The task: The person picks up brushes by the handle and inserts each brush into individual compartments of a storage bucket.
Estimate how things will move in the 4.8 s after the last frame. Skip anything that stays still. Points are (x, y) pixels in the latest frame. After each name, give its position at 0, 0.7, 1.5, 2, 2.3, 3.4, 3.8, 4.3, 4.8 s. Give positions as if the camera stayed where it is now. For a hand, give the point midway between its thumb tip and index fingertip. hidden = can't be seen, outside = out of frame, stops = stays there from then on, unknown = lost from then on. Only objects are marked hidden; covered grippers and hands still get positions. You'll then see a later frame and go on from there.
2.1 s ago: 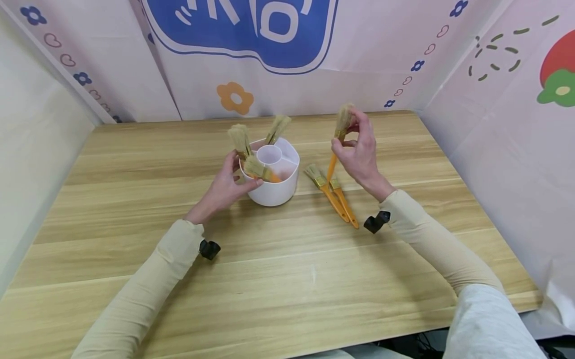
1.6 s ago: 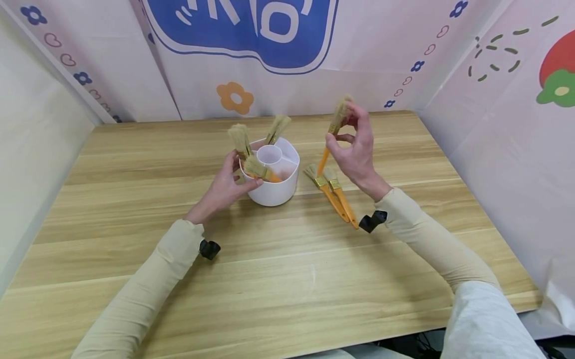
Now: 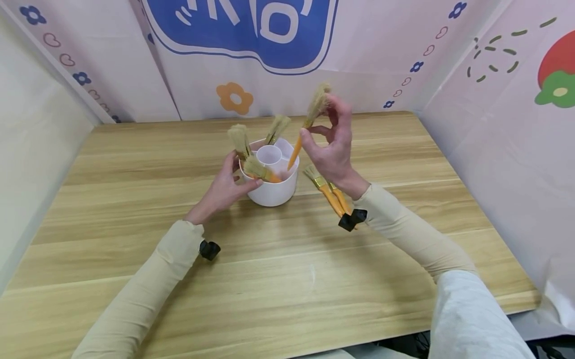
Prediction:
orange-handled paintbrush: (305, 129) (292, 141) (280, 155) (276, 163) (272, 163) (266, 168) (264, 170) (257, 169) (257, 169)
right hand: (306, 114) (287, 127) (272, 143) (264, 155) (262, 159) (257, 169) (255, 170) (277, 162) (316, 157)

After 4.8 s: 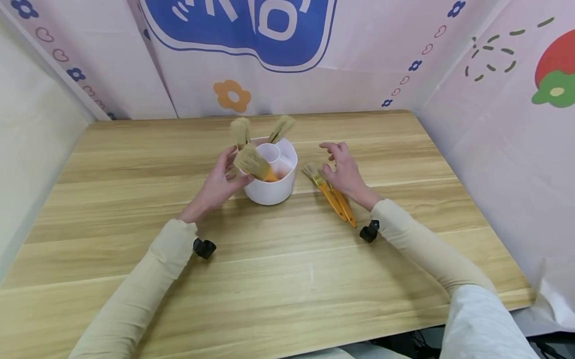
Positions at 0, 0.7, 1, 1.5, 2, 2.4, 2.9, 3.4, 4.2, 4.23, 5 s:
orange-handled paintbrush: (340, 195) (341, 196) (340, 195) (341, 195) (342, 188) (342, 184) (340, 170) (338, 156) (325, 146) (325, 145) (309, 130)
right hand: (315, 155) (319, 170) (320, 170) (319, 168) (321, 161) (322, 157) (327, 144) (331, 134) (321, 124) (320, 124) (311, 112)

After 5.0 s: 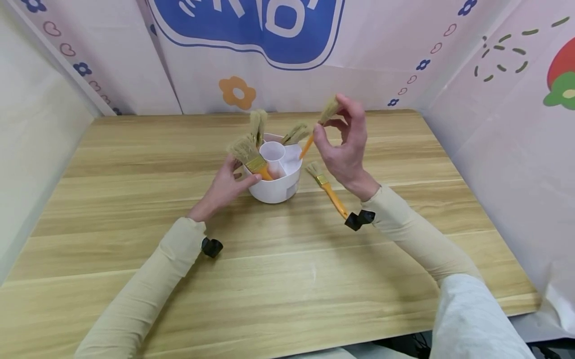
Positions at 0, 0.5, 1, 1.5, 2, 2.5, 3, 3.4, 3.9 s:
orange-handled paintbrush: (317, 130) (289, 123) (266, 138) (262, 140) (261, 142) (262, 143) stops
right hand: (318, 111) (287, 108) (257, 121) (250, 131) (249, 135) (248, 134) (265, 130) (297, 123) (316, 133)

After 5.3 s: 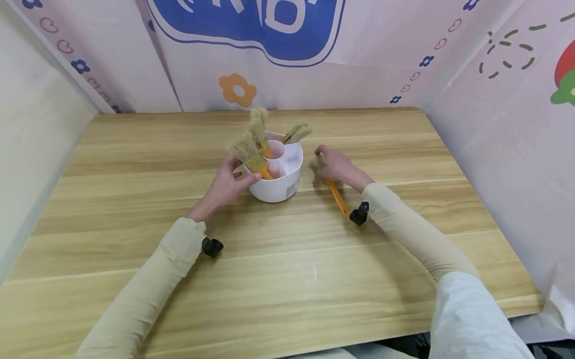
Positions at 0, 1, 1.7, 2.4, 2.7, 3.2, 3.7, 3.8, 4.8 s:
orange-handled paintbrush: (331, 183) (335, 147) (338, 118) (332, 106) (324, 106) (307, 108) (290, 122) (287, 123) (272, 137)
right hand: (309, 162) (325, 119) (336, 94) (331, 85) (323, 86) (307, 93) (284, 104) (281, 105) (253, 126)

